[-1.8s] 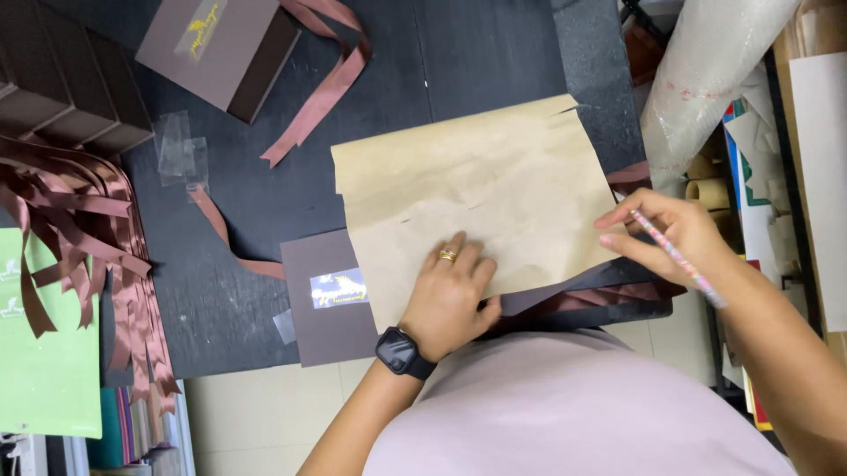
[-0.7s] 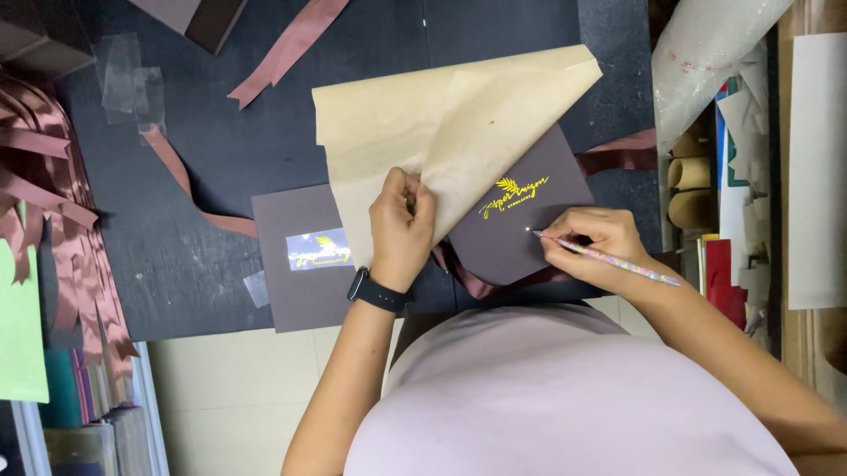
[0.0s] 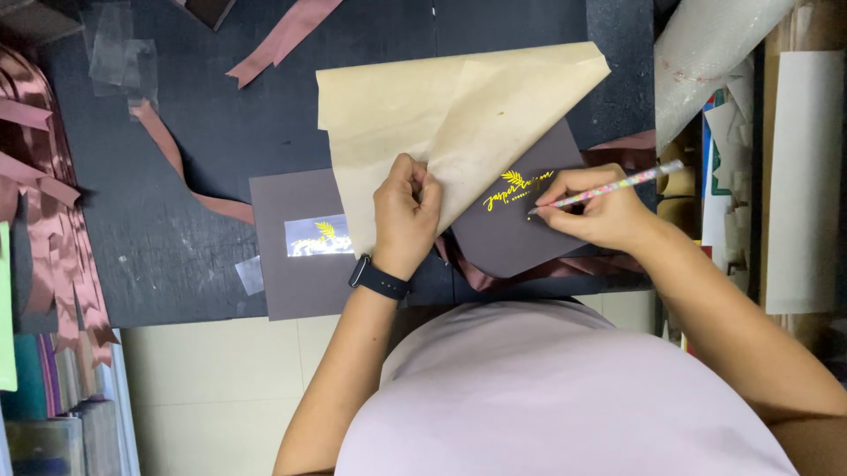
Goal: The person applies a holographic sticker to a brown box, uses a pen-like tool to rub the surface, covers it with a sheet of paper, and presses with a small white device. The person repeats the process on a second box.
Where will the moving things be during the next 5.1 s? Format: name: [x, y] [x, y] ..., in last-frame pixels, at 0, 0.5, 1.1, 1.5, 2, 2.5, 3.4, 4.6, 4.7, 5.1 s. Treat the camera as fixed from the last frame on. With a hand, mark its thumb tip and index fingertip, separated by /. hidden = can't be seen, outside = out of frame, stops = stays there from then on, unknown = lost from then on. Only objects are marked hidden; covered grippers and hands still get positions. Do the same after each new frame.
colorful pen-like tool: [609, 188] [612, 201] [611, 202] [613, 198] [612, 202] [610, 203] [591, 215] [594, 224] stops

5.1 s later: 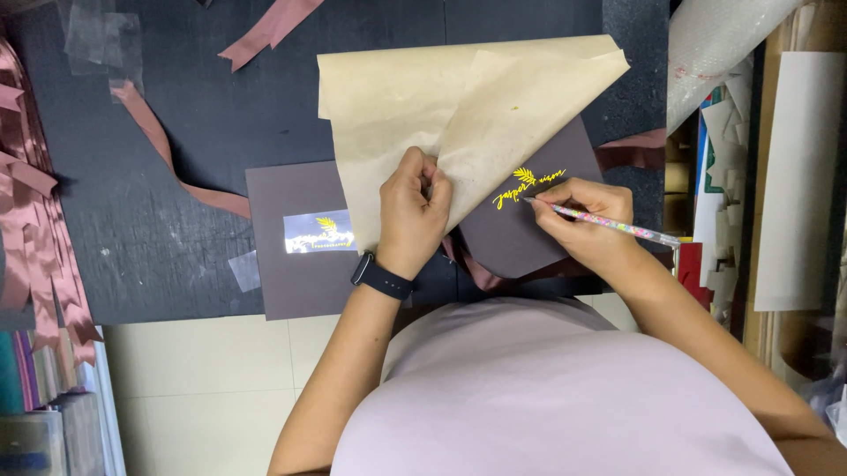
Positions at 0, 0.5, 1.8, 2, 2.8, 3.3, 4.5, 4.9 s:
colorful pen-like tool: [603, 222] [617, 209] [607, 235] stops
left hand: [434, 172]/[434, 184] [434, 172]/[434, 183] [435, 175]/[447, 167] stops

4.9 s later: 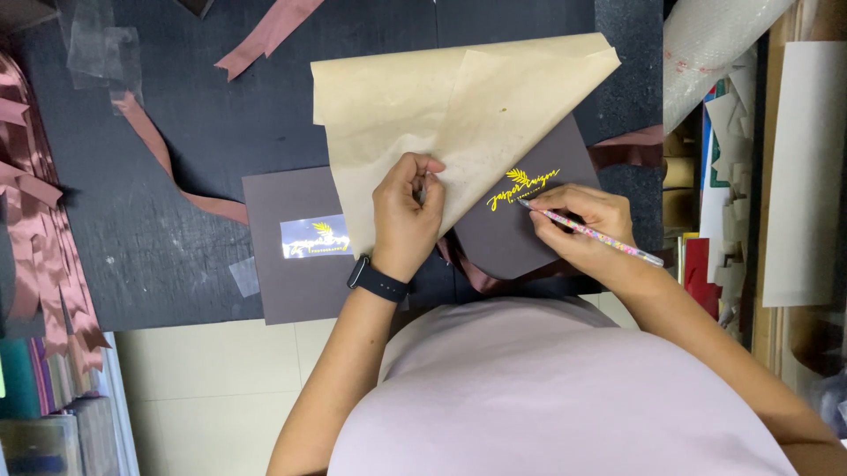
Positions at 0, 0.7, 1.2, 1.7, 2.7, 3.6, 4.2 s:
tan paper sheet: [445, 119] [444, 120] [445, 119] [445, 119] [445, 118] [444, 118] [463, 141]
colorful pen-like tool: [594, 234] [596, 234] [595, 234] [594, 234] [595, 233] [610, 225] [761, 140]
left hand: [428, 178]/[439, 172] [428, 179]/[439, 173] [429, 179]/[440, 173] [428, 179]/[439, 173] [428, 179]/[439, 172] [432, 177]/[444, 170] [518, 256]/[521, 173]
right hand: [532, 208]/[535, 210] [531, 210]/[536, 212] [532, 210]/[536, 212] [531, 210]/[533, 212] [532, 210]/[535, 212] [545, 206]/[546, 204] [701, 95]/[708, 90]

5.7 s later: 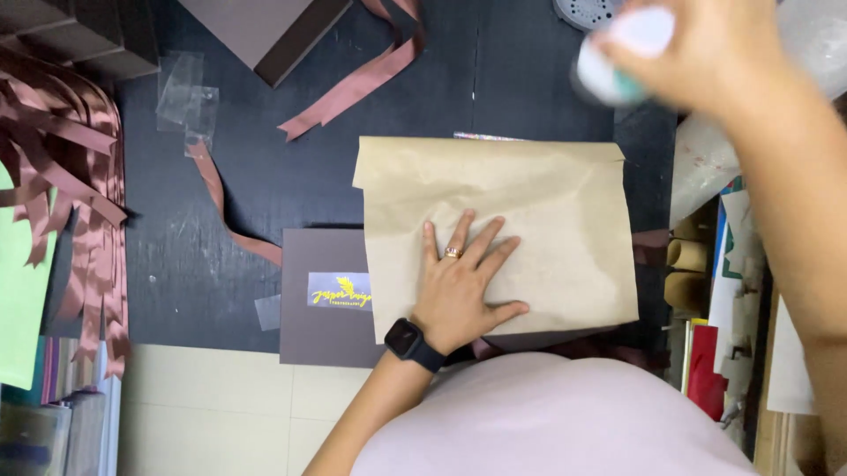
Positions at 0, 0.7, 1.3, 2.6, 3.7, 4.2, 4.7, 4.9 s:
white and teal mini heat press: [625, 56] [536, 291] [525, 302] [517, 293] [515, 305] [520, 299] [547, 302] [542, 302]
left hand: [527, 313]/[518, 240] [519, 328]/[496, 227] stops
right hand: [598, 96]/[615, 72] [514, 282]/[533, 266] [510, 287]/[531, 275] [506, 276]/[526, 264] [498, 287]/[517, 277] [505, 287]/[525, 276] [535, 287]/[553, 275] [529, 287]/[546, 275]

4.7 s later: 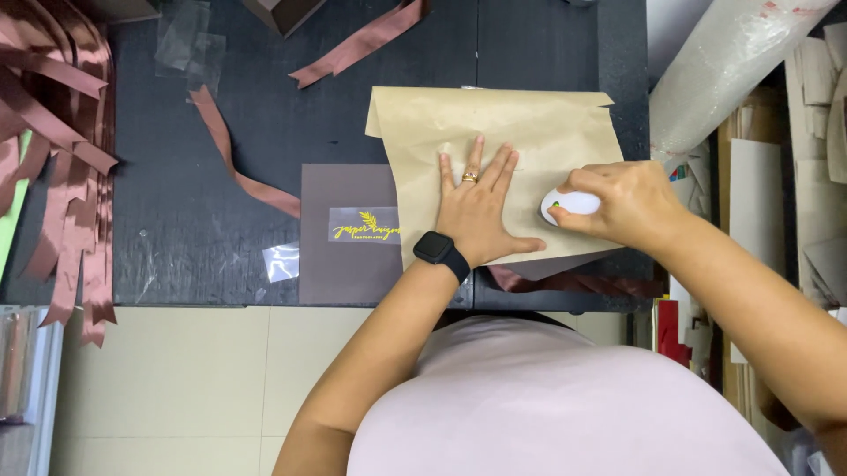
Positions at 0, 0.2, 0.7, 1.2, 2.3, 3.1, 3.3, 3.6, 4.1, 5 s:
tan paper sheet: [502, 176] [502, 176] [502, 176] [502, 176] [502, 176] [502, 176] [505, 178] [526, 137] [520, 59] [523, 109]
white and teal mini heat press: [572, 206] [568, 206] [572, 203] [580, 180] [549, 186] [635, 96] [637, 2] outside outside outside
brown gift box with gold logo and ribbons: [540, 268] [540, 268] [540, 268] [540, 268] [540, 268] [540, 268] [540, 268] [540, 268] [540, 268] [579, 154]
left hand: [543, 248]/[513, 153] [543, 248]/[513, 153] [544, 247]/[514, 152] [544, 247]/[513, 151] [541, 247]/[514, 151] [477, 289]/[506, 200] [474, 240]/[498, 214] [507, 144]/[502, 163] [459, 76]/[445, 32] [584, 220]/[521, 132]
right hand: [554, 205]/[570, 191] [548, 205]/[564, 192] [551, 204]/[569, 192] [558, 181]/[581, 168] [530, 189]/[546, 177] [609, 91]/[627, 84] [615, 0]/outside outside outside [645, 203]/[680, 148]

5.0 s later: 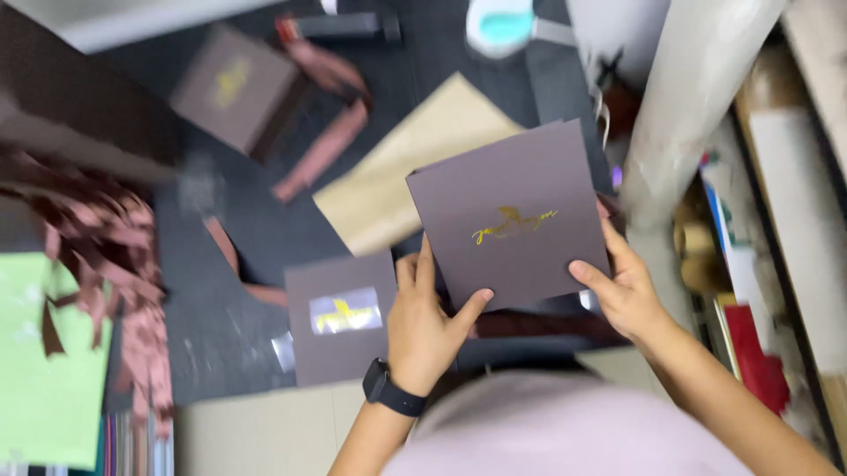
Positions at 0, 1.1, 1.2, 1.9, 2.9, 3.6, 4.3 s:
brown gift box with gold logo and ribbons: [510, 218] [396, 104] [386, 113] [399, 118] [173, 245] outside outside
left hand: [491, 298]/[424, 230] [369, 162]/[210, 146] [369, 161]/[224, 142] [401, 203]/[319, 147] [188, 299]/[193, 290] outside outside
right hand: [574, 257]/[594, 200] [469, 154]/[498, 61] [463, 162]/[490, 68] [468, 160]/[483, 81] [303, 185]/[298, 169] outside [238, 342]/[220, 330]

